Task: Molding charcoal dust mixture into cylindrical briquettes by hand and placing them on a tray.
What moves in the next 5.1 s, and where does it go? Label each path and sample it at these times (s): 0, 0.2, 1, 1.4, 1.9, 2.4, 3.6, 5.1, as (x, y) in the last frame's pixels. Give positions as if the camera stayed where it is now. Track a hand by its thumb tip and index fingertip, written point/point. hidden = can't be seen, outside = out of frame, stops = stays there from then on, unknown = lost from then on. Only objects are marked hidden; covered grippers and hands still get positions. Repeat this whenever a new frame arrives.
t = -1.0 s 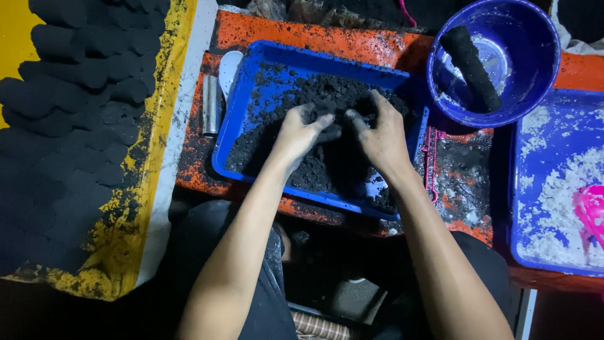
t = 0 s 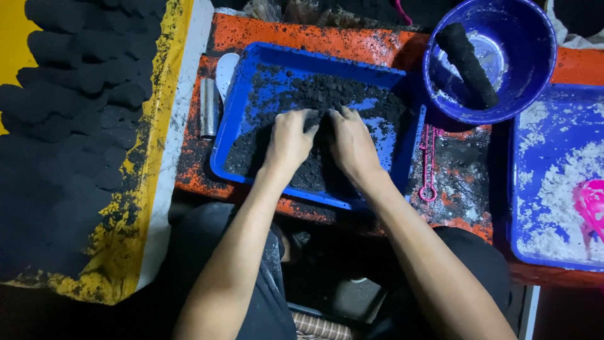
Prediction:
left hand: (316, 126)/(318, 113) (319, 127)/(318, 123) (309, 112)/(291, 96) (324, 98)/(320, 83) (320, 97)/(313, 89) (288, 132)/(263, 109) (292, 99)/(284, 100) (325, 129)/(320, 120)
right hand: (330, 137)/(327, 110) (333, 140)/(329, 120) (350, 139)/(367, 106) (308, 155)/(329, 89) (314, 138)/(317, 127) (345, 154)/(347, 122) (312, 145)/(303, 119) (355, 98)/(349, 90)

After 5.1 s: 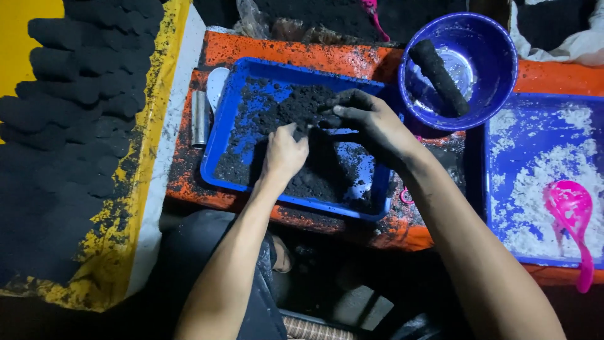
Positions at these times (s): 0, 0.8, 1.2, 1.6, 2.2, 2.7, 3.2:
left hand: (309, 137)/(304, 128) (323, 143)/(300, 123) (310, 148)/(294, 145) (296, 192)/(269, 153) (305, 98)/(275, 90) (325, 110)/(314, 96) (299, 108)/(287, 76)
right hand: (332, 106)/(327, 99) (352, 149)/(351, 118) (347, 193)/(354, 159) (342, 205)/(350, 173) (300, 165)/(310, 105) (300, 154)/(306, 121) (313, 118)/(325, 103)

